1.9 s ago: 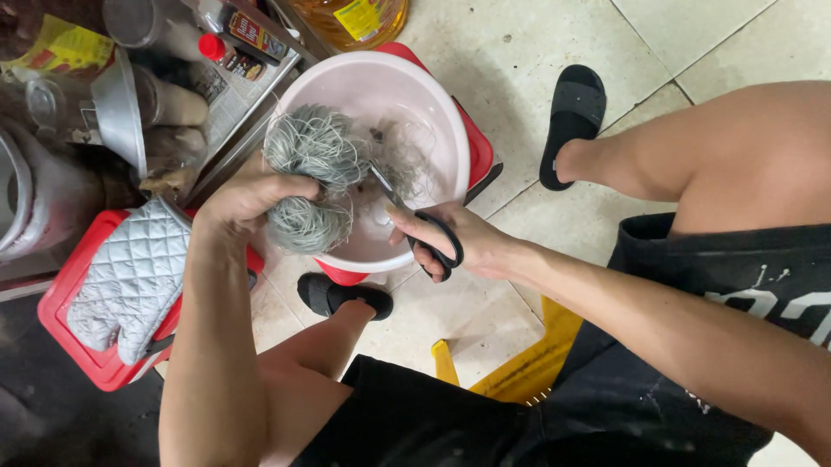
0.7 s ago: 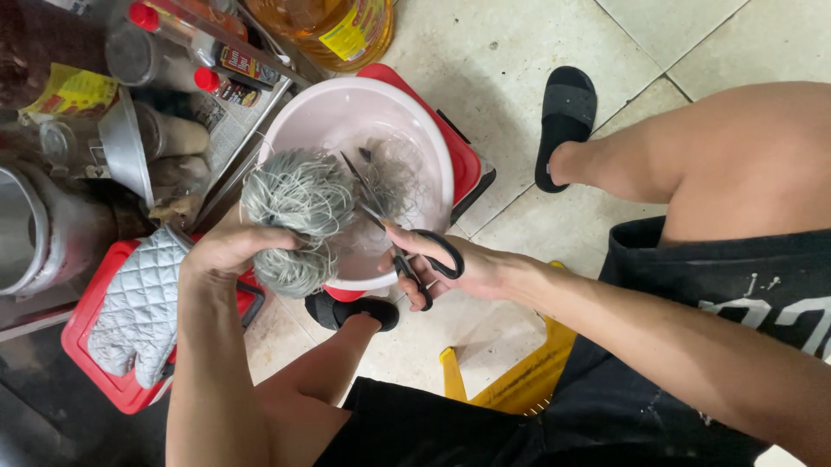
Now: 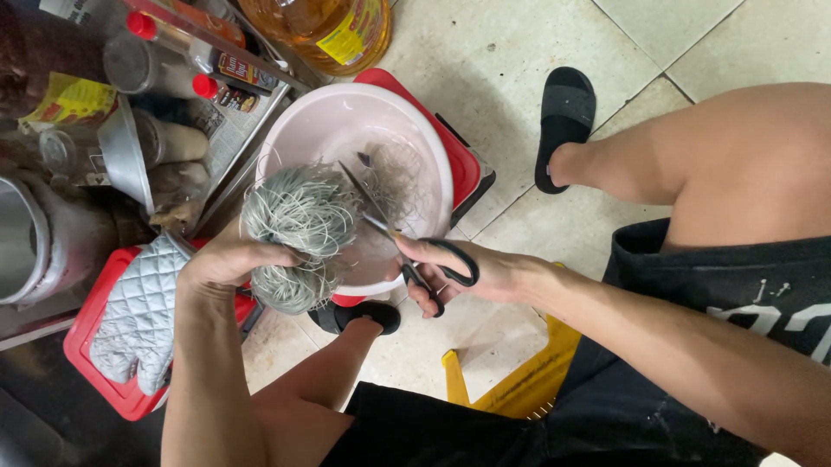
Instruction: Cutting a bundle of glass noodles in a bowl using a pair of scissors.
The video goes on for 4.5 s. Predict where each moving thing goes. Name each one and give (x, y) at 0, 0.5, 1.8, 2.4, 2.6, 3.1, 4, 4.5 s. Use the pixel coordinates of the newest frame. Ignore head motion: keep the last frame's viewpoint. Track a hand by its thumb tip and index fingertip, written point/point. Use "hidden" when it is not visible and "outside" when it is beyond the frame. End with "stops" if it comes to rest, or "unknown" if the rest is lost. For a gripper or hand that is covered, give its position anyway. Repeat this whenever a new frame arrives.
bundle of grey glass noodles: (297, 233) (312, 238) (317, 204) (317, 207) (316, 211) (319, 214) (314, 209) (311, 202)
black-handled scissors: (404, 244) (408, 239) (435, 249) (448, 160) (422, 146) (381, 188) (434, 177) (447, 182)
left hand: (290, 264)/(297, 195) (301, 264)/(314, 197) (282, 214)/(278, 197) (271, 199)/(273, 176) (272, 201)/(279, 178) (289, 196)/(289, 175) (278, 189)/(263, 170) (270, 190)/(247, 219)
right hand: (405, 235)/(389, 285) (388, 231)/(396, 266) (430, 217)/(425, 288) (513, 153)/(489, 116) (479, 99)/(442, 85) (409, 140)/(396, 126) (455, 230)/(504, 160) (467, 229)/(494, 178)

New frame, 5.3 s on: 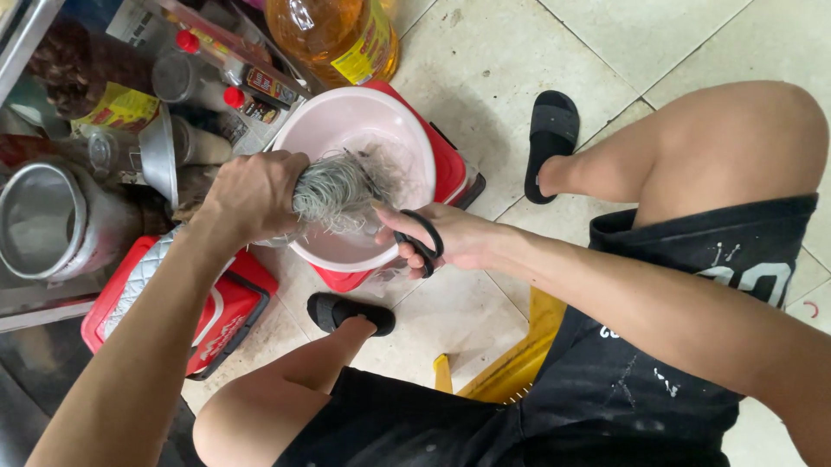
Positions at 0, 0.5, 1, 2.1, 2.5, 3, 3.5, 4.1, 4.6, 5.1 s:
bundle of grey glass noodles: (322, 192) (312, 184) (321, 185) (358, 168) (350, 168) (308, 159) (324, 173) (298, 176) (305, 186) (315, 205)
black-handled scissors: (400, 223) (397, 224) (402, 226) (379, 195) (387, 208) (384, 254) (386, 239) (380, 247) (387, 242) (382, 229)
left hand: (296, 221)/(298, 175) (297, 209)/(295, 169) (307, 215)/(298, 181) (340, 190)/(329, 186) (333, 187)/(318, 177) (290, 186)/(268, 163) (294, 179)/(285, 168) (302, 194)/(274, 171) (311, 201)/(285, 172) (324, 207)/(323, 187)
right hand: (381, 205)/(382, 248) (393, 213)/(381, 258) (386, 218)/(386, 257) (391, 153)/(354, 211) (388, 169)/(363, 210) (379, 245)/(370, 285) (368, 224)/(376, 265) (375, 236)/(365, 276) (370, 234)/(376, 267) (374, 217)/(367, 257)

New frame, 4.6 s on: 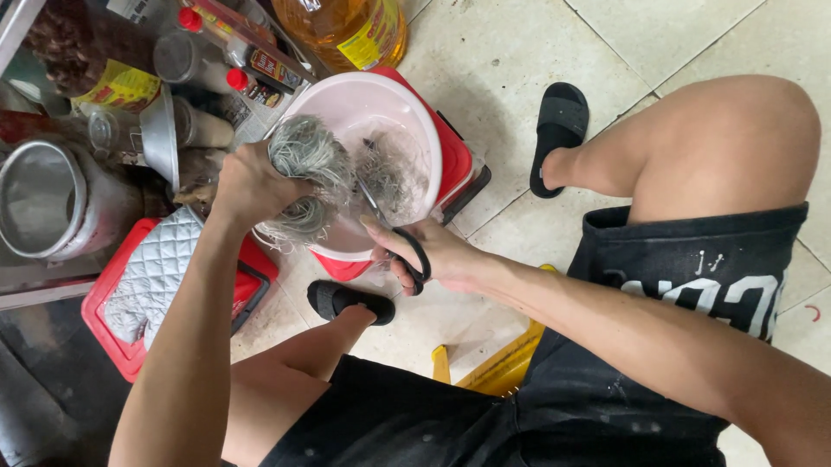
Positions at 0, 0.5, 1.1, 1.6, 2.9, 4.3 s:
bundle of grey glass noodles: (306, 173) (317, 193) (298, 188) (317, 195) (285, 175) (328, 192)
black-handled scissors: (390, 233) (384, 220) (390, 238) (391, 230) (376, 229) (403, 221)
left hand: (312, 189)/(287, 158) (326, 196)/(326, 175) (302, 190)/(311, 178) (316, 197)/(331, 184) (282, 179)/(296, 169) (331, 225)/(322, 149)
right hand: (372, 225)/(377, 258) (377, 208)/(368, 247) (380, 228)/(381, 270) (370, 209)/(374, 251) (373, 219)/(358, 259) (383, 206)/(389, 244)

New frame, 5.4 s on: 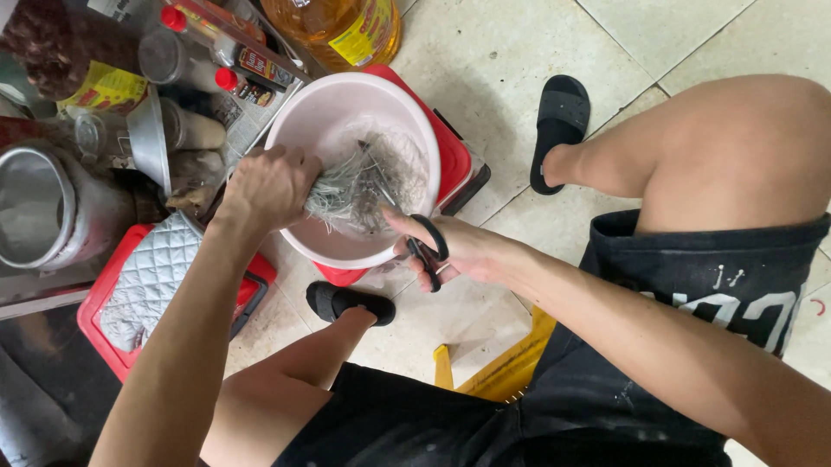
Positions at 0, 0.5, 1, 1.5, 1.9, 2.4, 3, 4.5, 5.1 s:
bundle of grey glass noodles: (331, 195) (321, 184) (339, 200) (327, 199) (330, 203) (324, 183) (342, 197) (333, 176) (341, 183)
black-handled scissors: (409, 227) (409, 217) (398, 218) (408, 236) (395, 226) (399, 238) (398, 235) (398, 228) (385, 227)
left hand: (299, 194)/(307, 168) (296, 171)/(299, 161) (313, 179)/(323, 166) (302, 171)/(309, 161) (304, 173)/(311, 164) (308, 194)/(303, 155) (321, 171)/(322, 161) (308, 187)/(304, 159) (316, 203)/(306, 178)
right hand: (392, 209)/(401, 258) (399, 205)/(400, 249) (387, 198)/(389, 254) (386, 230)/(402, 265) (384, 209)/(384, 263) (391, 229)/(387, 276) (376, 218)/(387, 262) (377, 223)/(405, 259) (358, 220)/(389, 258)

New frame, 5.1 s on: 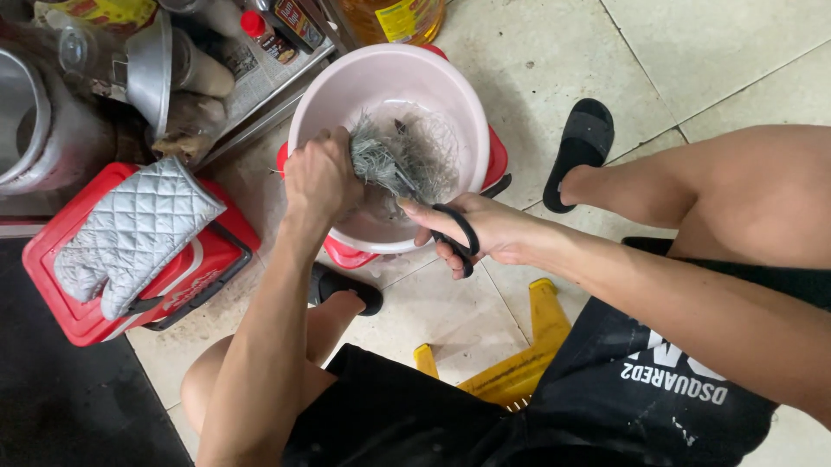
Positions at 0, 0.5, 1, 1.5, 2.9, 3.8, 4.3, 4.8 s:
bundle of grey glass noodles: (374, 161) (344, 153) (352, 163) (346, 169) (296, 131) (302, 127) (277, 101) (312, 124)
black-handled scissors: (431, 215) (422, 220) (427, 217) (418, 213) (416, 279) (417, 236) (414, 257) (409, 227)
left hand: (344, 177)/(338, 148) (332, 165)/(318, 128) (354, 176)/(338, 145) (355, 168)/(351, 139) (298, 111)/(310, 99) (300, 105)/(314, 90) (279, 83)/(291, 73) (317, 105)/(326, 91)
right hand: (410, 203)/(423, 248) (415, 207)/(413, 252) (405, 206)/(418, 248) (408, 202)/(404, 246) (440, 265)/(376, 309) (435, 217)/(380, 259) (425, 251)/(382, 287) (414, 222)/(383, 260)

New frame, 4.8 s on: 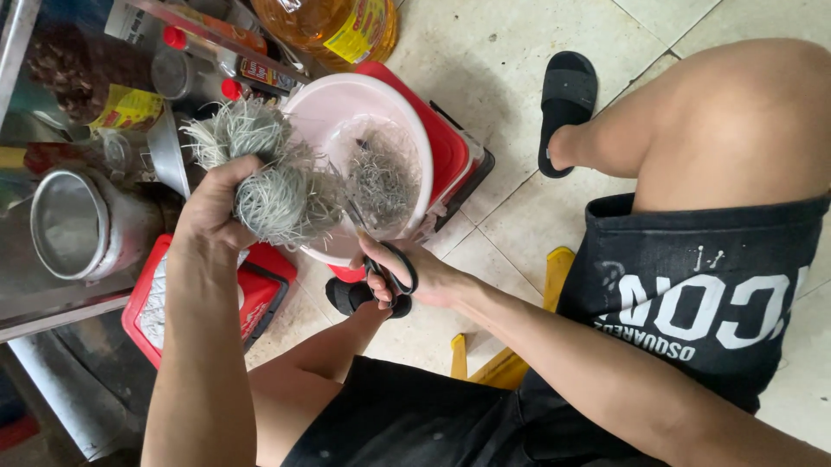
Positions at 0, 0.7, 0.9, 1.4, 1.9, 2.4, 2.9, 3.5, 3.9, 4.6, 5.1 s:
bundle of grey glass noodles: (264, 174) (269, 165) (277, 173) (262, 150) (272, 155) (296, 163) (260, 153) (229, 152) (249, 158) (249, 133) (253, 131)
black-handled scissors: (369, 240) (370, 227) (377, 229) (366, 269) (380, 258) (383, 244) (381, 242) (390, 249) (381, 236) (389, 250) (377, 268)
left hand: (258, 159)/(271, 141) (267, 156)/(285, 143) (275, 160)/(289, 147) (250, 136)/(269, 121) (279, 180)/(278, 138) (298, 194)/(302, 131) (269, 179)/(263, 108) (239, 184)/(235, 108) (258, 191)/(258, 121) (258, 158)/(265, 110) (250, 116)/(253, 100)
right hand: (366, 236)/(357, 274) (386, 216)/(350, 263) (380, 216)/(360, 255) (373, 261)/(347, 300) (383, 247)/(367, 292) (373, 230)/(371, 273) (380, 226)/(369, 275) (385, 230)/(377, 275) (375, 231)/(375, 269) (378, 242)/(380, 286) (383, 256)/(357, 300)

